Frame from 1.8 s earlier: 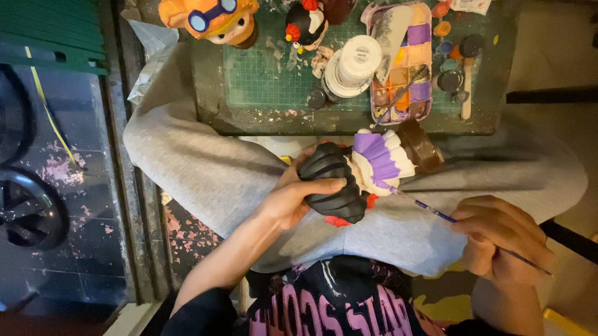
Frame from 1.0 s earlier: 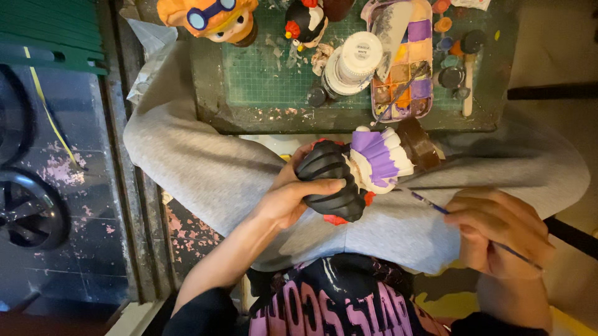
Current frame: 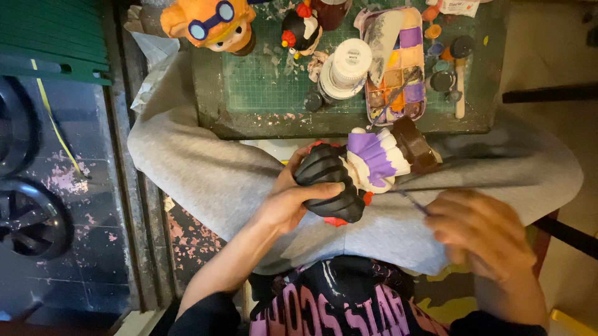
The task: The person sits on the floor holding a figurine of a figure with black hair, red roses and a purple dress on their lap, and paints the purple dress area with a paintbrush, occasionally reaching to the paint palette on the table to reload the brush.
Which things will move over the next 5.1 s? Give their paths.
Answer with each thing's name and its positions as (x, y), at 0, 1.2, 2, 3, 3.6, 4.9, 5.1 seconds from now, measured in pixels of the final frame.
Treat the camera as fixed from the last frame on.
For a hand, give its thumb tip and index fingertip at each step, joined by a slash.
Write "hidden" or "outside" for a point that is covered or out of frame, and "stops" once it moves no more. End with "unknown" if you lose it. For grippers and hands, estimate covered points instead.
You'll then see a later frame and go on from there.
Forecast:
thin paintbrush with blue-purple handle: (447, 225) (437, 228) (450, 236) (462, 222) (458, 232) (444, 228) (438, 228)
left hand: (335, 191)/(324, 145) (339, 196)/(315, 139) (330, 194)/(320, 148) (329, 184)/(323, 150) (322, 179)/(328, 166) (332, 187)/(322, 146) (331, 185)/(323, 146)
right hand: (432, 232)/(430, 227) (432, 246)/(434, 228) (439, 239)/(442, 229) (464, 218)/(461, 209) (454, 231)/(451, 224) (435, 223)/(437, 220) (429, 222)/(434, 218)

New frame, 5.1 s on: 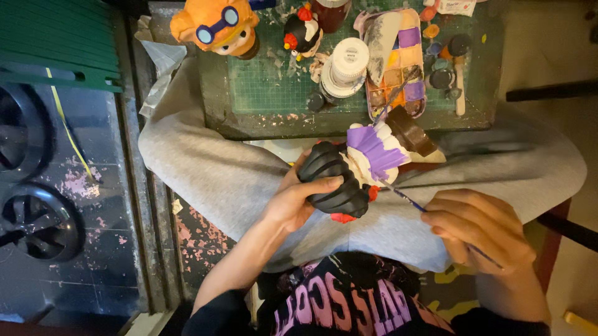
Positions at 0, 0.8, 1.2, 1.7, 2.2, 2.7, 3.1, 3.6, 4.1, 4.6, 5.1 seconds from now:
thin paintbrush with blue-purple handle: (439, 221) (439, 231) (450, 238) (437, 237) (428, 233) (468, 228) (440, 219) (458, 210) (470, 190) (483, 189) (474, 202)
left hand: (334, 182)/(326, 146) (331, 176)/(333, 152) (329, 173)/(333, 160) (332, 175)/(332, 147) (334, 176)/(330, 149) (334, 180)/(328, 149) (339, 179)/(325, 144) (336, 179)/(321, 142) (333, 184)/(324, 151) (336, 191)/(318, 139) (336, 191)/(320, 139)
right hand: (430, 216)/(435, 211) (427, 232)/(435, 221) (432, 235)/(443, 225) (424, 245)/(432, 226) (411, 230)/(424, 218) (486, 236)/(463, 215) (431, 221)/(435, 206) (465, 213)/(459, 200) (490, 194)/(466, 198) (499, 185)/(476, 189) (487, 203)/(465, 197)

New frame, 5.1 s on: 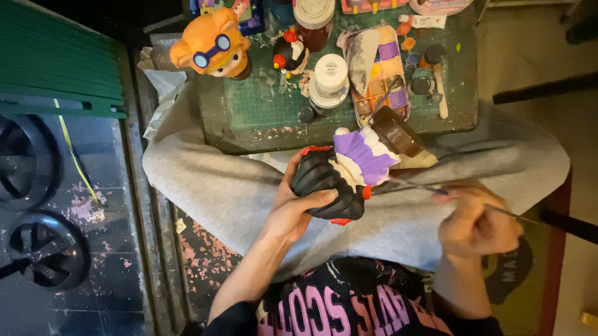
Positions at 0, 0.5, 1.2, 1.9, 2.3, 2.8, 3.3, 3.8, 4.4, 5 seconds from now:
thin paintbrush with blue-purple handle: (462, 199) (440, 207) (462, 217) (455, 209) (462, 188) (451, 194) (468, 208) (443, 222) (431, 228) (452, 229)
left hand: (332, 197)/(313, 149) (335, 199)/(314, 149) (326, 189)/(315, 155) (319, 186)/(320, 162) (316, 184)/(324, 169) (311, 182)/(324, 171) (313, 182)/(321, 167) (315, 186)/(318, 170) (311, 183)/(316, 167) (308, 176)/(321, 168)
right hand: (474, 198)/(454, 195) (451, 198)/(442, 195) (470, 214)/(462, 210) (476, 207)/(466, 196) (485, 183)/(465, 187) (475, 194)/(460, 188) (491, 212)/(477, 201) (465, 225)/(455, 214) (439, 229)/(438, 225) (453, 239)/(448, 222)

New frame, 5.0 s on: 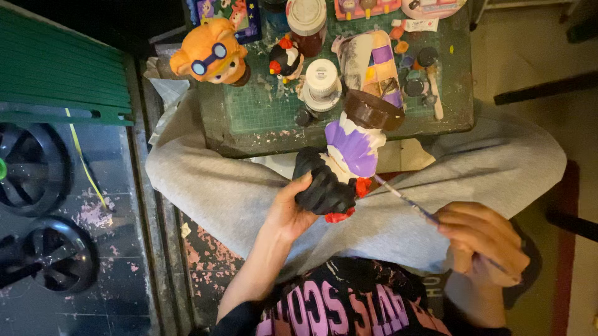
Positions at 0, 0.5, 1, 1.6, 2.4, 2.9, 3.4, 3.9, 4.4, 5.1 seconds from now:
thin paintbrush with blue-purple handle: (446, 229) (431, 230) (430, 230) (430, 228) (455, 213) (431, 219) (455, 224) (477, 215) stops
left hand: (306, 178)/(319, 170) (305, 179)/(320, 169) (308, 179)/(319, 168) (307, 176)/(321, 167) (305, 179)/(317, 166) (316, 190)/(309, 156) (314, 189)/(314, 165) (322, 201)/(310, 152) (316, 196)/(317, 166) (315, 195)/(321, 165)
right hand: (447, 238)/(442, 222) (435, 232)/(433, 224) (430, 227)/(430, 222) (434, 223)/(434, 222) (471, 222)/(458, 206) (430, 219)/(429, 210) (456, 223)/(451, 212) (487, 214)/(473, 201) (483, 217)/(466, 204) (483, 202)/(469, 198)

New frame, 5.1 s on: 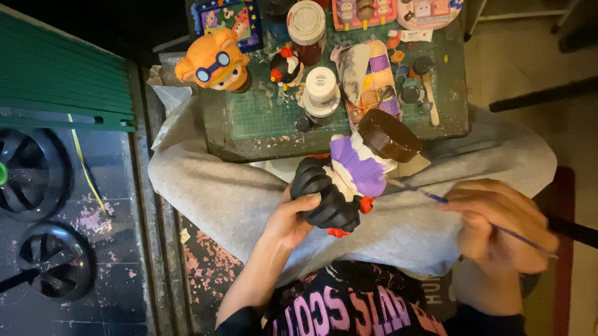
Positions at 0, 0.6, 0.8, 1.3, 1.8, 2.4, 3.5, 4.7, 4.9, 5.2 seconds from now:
black-haired figurine with purple dress and red roses: (348, 176) (346, 175) (346, 175) (348, 176) (345, 176) (347, 178) (348, 177) (364, 197) (371, 205) (372, 219)
thin paintbrush with blue-purple handle: (470, 214) (462, 234) (462, 221) (450, 226) (462, 201) (478, 195) (498, 168) (431, 114) (439, 113) (442, 118)
left hand: (315, 200)/(320, 170) (313, 194)/(322, 175) (311, 193)/(319, 177) (310, 191)/(320, 178) (304, 191)/(318, 181) (304, 188)/(318, 183) (307, 188)/(324, 182) (329, 263)/(341, 188) (348, 276)/(354, 208) (359, 278)/(354, 234)
right hand: (476, 204)/(464, 201) (457, 238)/(456, 229) (456, 225)/(456, 208) (444, 216)/(448, 212) (454, 206)/(452, 198) (482, 196)/(475, 187) (564, 204)/(518, 177) (460, 137)/(434, 127) (471, 137)/(444, 128) (499, 166)/(476, 142)

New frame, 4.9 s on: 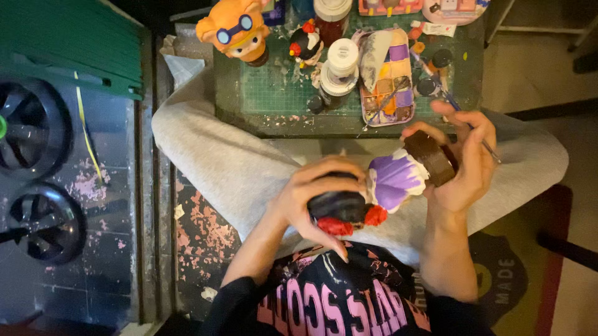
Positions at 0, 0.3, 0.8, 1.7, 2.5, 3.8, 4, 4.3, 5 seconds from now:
black-haired figurine with purple dress and red roses: (377, 189) (376, 203) (357, 193) (355, 189) (354, 190) (351, 182) stops
thin paintbrush with blue-purple handle: (455, 105) (458, 111) (494, 257) (483, 223) (482, 224) (491, 236) (507, 216) (502, 220) (489, 213)
left hand: (346, 257)/(361, 189) (356, 260)/(358, 214) (343, 247)/(346, 211) (344, 246)/(340, 207) (343, 247)/(341, 210) (338, 213)/(350, 219) (335, 213)/(349, 222) (335, 217)/(349, 223) (334, 220)/(349, 224)
right hand: (485, 132)/(458, 122) (510, 163)/(488, 138) (551, 292)/(505, 261) (532, 234)/(501, 225) (519, 227)/(488, 223) (538, 246)/(508, 239) (551, 225)/(508, 224) (536, 216)/(503, 216) (539, 216)/(503, 216)

